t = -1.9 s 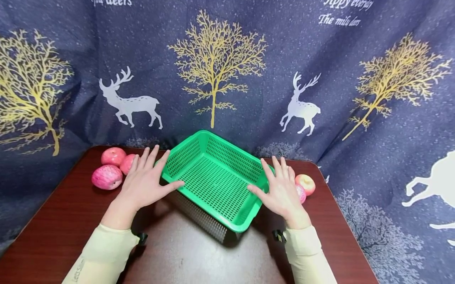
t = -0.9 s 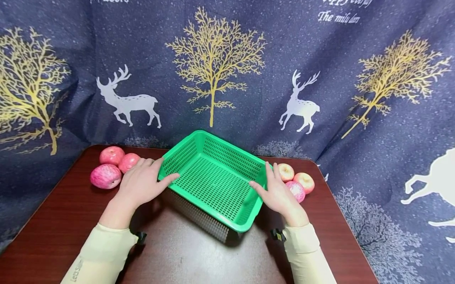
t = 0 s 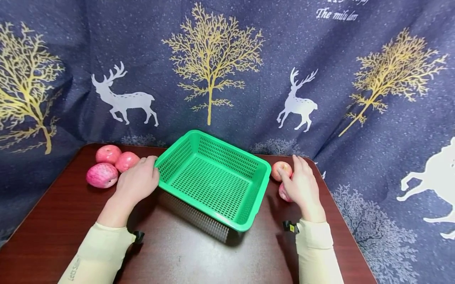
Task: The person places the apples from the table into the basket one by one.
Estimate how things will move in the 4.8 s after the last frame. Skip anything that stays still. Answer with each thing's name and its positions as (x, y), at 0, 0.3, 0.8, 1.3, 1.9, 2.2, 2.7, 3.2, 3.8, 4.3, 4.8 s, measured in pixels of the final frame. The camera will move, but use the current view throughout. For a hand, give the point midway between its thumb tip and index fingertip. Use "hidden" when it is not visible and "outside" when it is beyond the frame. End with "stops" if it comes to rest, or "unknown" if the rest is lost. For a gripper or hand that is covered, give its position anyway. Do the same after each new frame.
pink streaked apple: (288, 191) (288, 191) (288, 191) (288, 191) (288, 191) (288, 191) (287, 187) (287, 186) (286, 183) (285, 178) (282, 174)
right hand: (287, 162) (284, 170) (280, 177) (280, 179) (281, 179) (282, 180) (282, 180) (283, 184) (283, 182) (281, 174) (280, 171)

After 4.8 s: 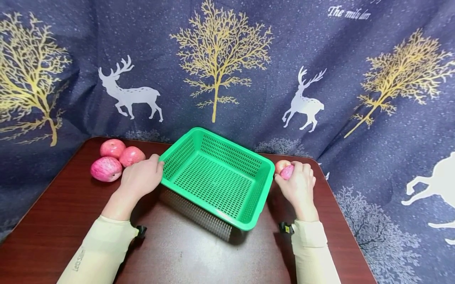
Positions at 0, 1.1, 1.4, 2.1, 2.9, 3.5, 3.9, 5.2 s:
pink streaked apple: (290, 174) (283, 170) (277, 170) (270, 170) (260, 171) (255, 170) (252, 167) (244, 160)
right hand: (285, 171) (275, 166) (270, 166) (263, 166) (252, 167) (247, 168) (243, 165) (234, 159)

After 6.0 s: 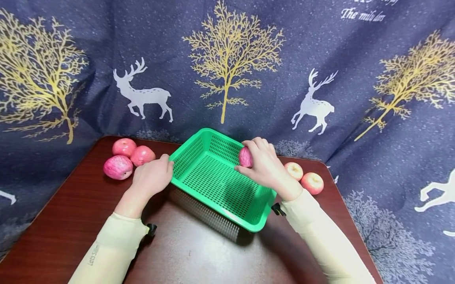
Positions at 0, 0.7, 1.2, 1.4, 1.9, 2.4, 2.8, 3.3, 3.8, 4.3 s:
pink streaked apple: (249, 158) (238, 157) (229, 157) (225, 156) (221, 156) (217, 155) (213, 155) (211, 156) stops
right hand: (239, 156) (228, 157) (219, 158) (215, 157) (210, 157) (207, 157) (202, 157) (200, 158) stops

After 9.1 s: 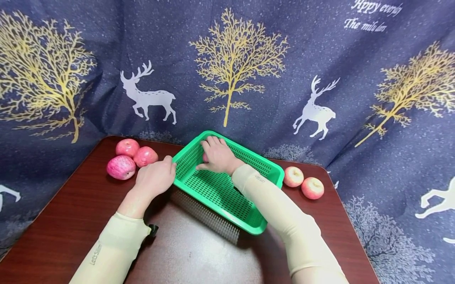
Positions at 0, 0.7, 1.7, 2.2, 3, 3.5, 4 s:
right hand: (197, 156) (196, 155) (200, 154) (206, 153) (221, 151) (229, 149) (239, 149)

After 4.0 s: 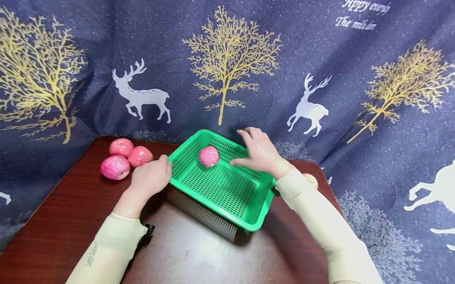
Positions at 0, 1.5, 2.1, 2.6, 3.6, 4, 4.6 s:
right hand: (234, 147) (263, 148) (274, 150) (285, 152) (296, 159) (299, 162) (302, 167)

